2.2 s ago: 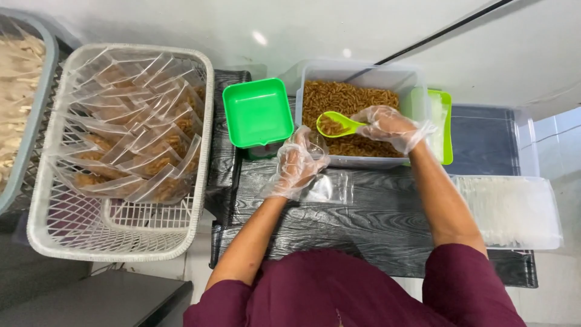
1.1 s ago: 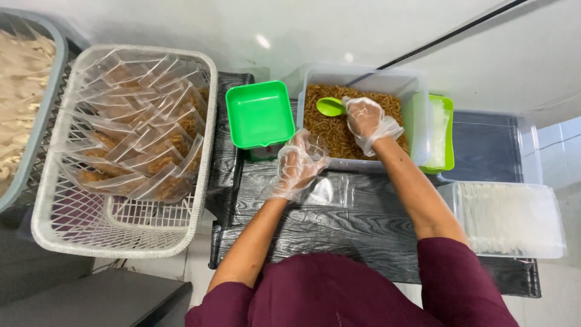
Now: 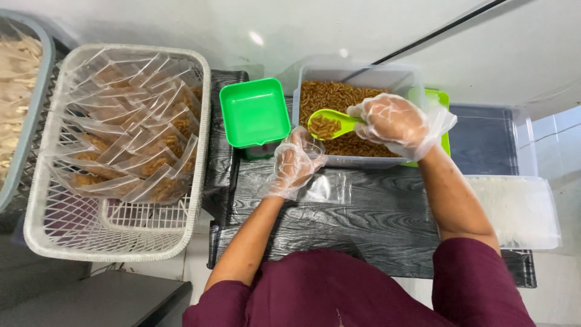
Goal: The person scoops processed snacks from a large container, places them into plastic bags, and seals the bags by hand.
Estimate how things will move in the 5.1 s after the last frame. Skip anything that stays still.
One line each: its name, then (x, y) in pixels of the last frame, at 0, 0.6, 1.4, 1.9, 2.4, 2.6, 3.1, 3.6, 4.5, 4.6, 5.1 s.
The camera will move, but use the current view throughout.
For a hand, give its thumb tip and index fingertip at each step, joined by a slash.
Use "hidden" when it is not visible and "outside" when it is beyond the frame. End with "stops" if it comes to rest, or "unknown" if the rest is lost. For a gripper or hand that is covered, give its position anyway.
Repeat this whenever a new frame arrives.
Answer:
clear plastic snack bag: (308, 153) (309, 151) (309, 168) (304, 177) (292, 175) (292, 175) (273, 191) (281, 188) stops
left hand: (324, 157)/(305, 134) (327, 153)/(305, 130) (322, 172)/(306, 137) (316, 194)/(294, 155) (276, 185)/(270, 171) (271, 185)/(270, 178) (249, 192)/(253, 185) (261, 198)/(256, 190) (257, 188)/(258, 191) (256, 188)/(255, 190) (251, 184)/(255, 187)
right hand: (356, 129)/(365, 124) (353, 165)/(363, 160) (311, 172)/(316, 172) (310, 164)/(316, 173) (312, 168)/(317, 179) (300, 177)/(305, 185) (294, 189)/(294, 198) (297, 190)/(297, 196) (298, 189)/(298, 189) (299, 191)/(299, 190) (297, 197)/(300, 195)

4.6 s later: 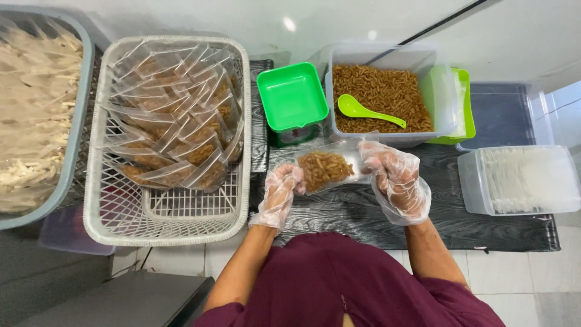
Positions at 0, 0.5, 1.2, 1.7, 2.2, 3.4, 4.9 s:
lime green plastic spoon: (366, 112) (366, 112) (366, 112) (366, 109) (373, 86) (373, 107) (374, 111)
clear plastic snack bag: (332, 165) (333, 165) (317, 168) (311, 160) (308, 155) (337, 144) (329, 147)
left hand: (301, 170)/(299, 172) (298, 165)/(301, 169) (336, 188)/(306, 146) (333, 164)/(294, 135) (323, 153)/(296, 135) (348, 145)/(331, 119) (339, 148)/(322, 124)
right hand: (364, 162)/(363, 161) (353, 171)/(356, 169) (312, 173)/(317, 170) (368, 108)/(368, 102) (391, 87)/(391, 84) (382, 120)/(399, 116) (381, 113)/(389, 112)

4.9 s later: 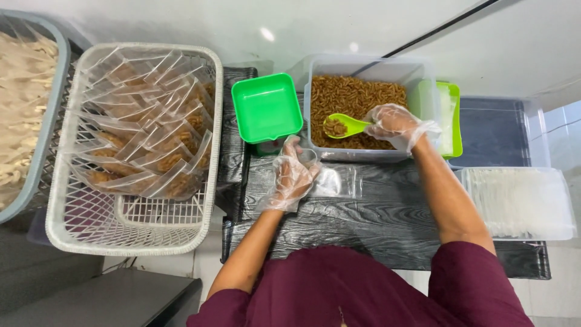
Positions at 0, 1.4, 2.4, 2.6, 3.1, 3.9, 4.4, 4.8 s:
lime green plastic spoon: (354, 126) (349, 122) (338, 129) stops
clear plastic snack bag: (304, 162) (305, 159) (259, 94) (260, 93) (258, 85) (268, 86) (270, 87) (271, 94)
left hand: (315, 163)/(298, 139) (319, 160)/(298, 133) (276, 107)/(237, 72) (272, 104)/(237, 70) (235, 116)/(234, 107) (246, 116)/(245, 118) (250, 120)/(245, 107) (253, 123)/(249, 106)
right hand: (363, 128)/(372, 127) (345, 132)/(349, 121) (273, 95)/(265, 87) (263, 111)/(257, 88) (269, 68)/(273, 71) (285, 63)/(282, 66) (288, 61)/(285, 65) (290, 56)/(287, 68)

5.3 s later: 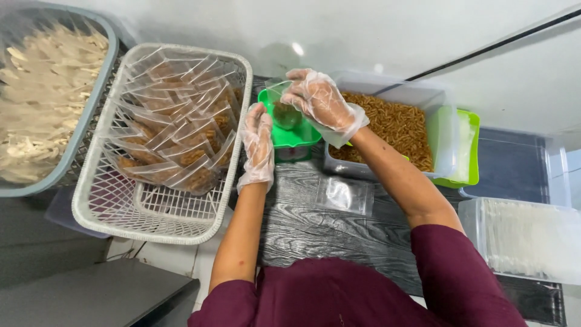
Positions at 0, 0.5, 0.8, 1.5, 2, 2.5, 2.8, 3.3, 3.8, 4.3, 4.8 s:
clear plastic snack bag: (285, 107) (288, 104) (288, 104) (285, 104) (285, 101) (286, 101) (284, 106) (283, 155) (283, 200) (287, 211) (268, 234)
left hand: (267, 117)/(260, 104) (266, 101)/(257, 87) (267, 97)/(258, 82) (266, 96)/(272, 90) (274, 97)/(274, 80) (277, 98)/(276, 84) (277, 96)/(279, 89) (280, 134)/(277, 137) (306, 217)/(281, 181) (276, 216)/(278, 206) (268, 231)/(266, 234)
right hand: (282, 99)/(289, 98) (295, 92)/(299, 71) (308, 92)/(310, 75) (302, 88)/(301, 91) (304, 93)/(304, 79) (302, 97)/(304, 79) (301, 91)/(301, 94) (302, 135)/(307, 137) (284, 198)/(282, 188) (291, 204)/(297, 198) (294, 226)/(295, 229)

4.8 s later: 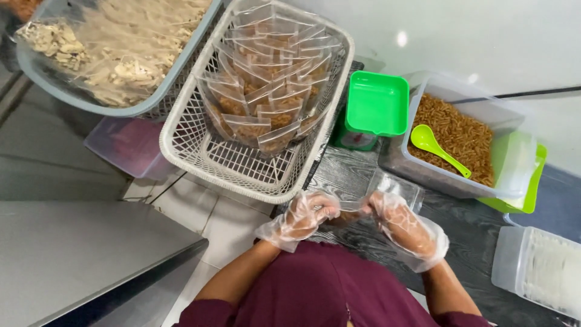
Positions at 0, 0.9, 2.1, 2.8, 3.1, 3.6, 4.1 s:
clear plastic snack bag: (346, 212) (212, 140) (232, 139) stops
clear plastic snack bag: (398, 190) (398, 190) (382, 194) (402, 187) (405, 193) (413, 193) (415, 194)
left hand: (341, 209)/(339, 211) (235, 157)/(226, 155) (347, 185)/(344, 166) (388, 196)/(389, 185) (394, 198)/(388, 170) (426, 222)/(418, 160) (426, 222)/(433, 167)
right hand: (368, 211)/(367, 213) (240, 146)/(238, 143) (388, 213)/(395, 185) (418, 195)/(417, 189) (429, 195)/(428, 180) (440, 185)/(434, 172) (423, 205)/(422, 202)

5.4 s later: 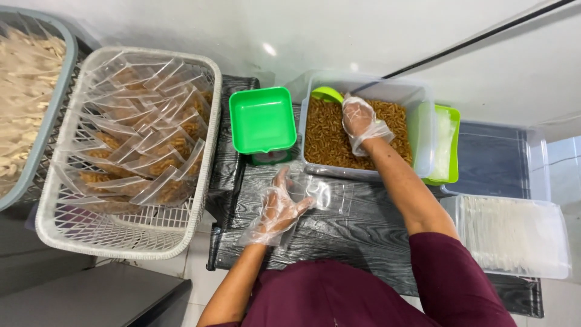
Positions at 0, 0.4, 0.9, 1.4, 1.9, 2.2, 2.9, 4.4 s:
lime green plastic spoon: (340, 98) (336, 148) (354, 133) (348, 148) (340, 151) (338, 148) (366, 117) (340, 151)
clear plastic snack bag: (295, 189) (305, 175) (317, 167) (318, 164) (319, 164) (320, 162) (312, 168) (320, 163)
left hand: (313, 201)/(288, 167) (325, 185)/(299, 151) (333, 176)/(308, 136) (332, 175)/(309, 139) (331, 173)/(310, 139) (331, 171)/(310, 139) (331, 177)/(312, 148) (328, 166)/(312, 142)
right hand: (348, 104)/(346, 110) (348, 134)/(359, 141) (365, 146)/(371, 140) (357, 149)/(361, 146) (358, 155)/(360, 154) (359, 153)/(359, 154) (379, 114)/(374, 122) (352, 163)/(352, 155)

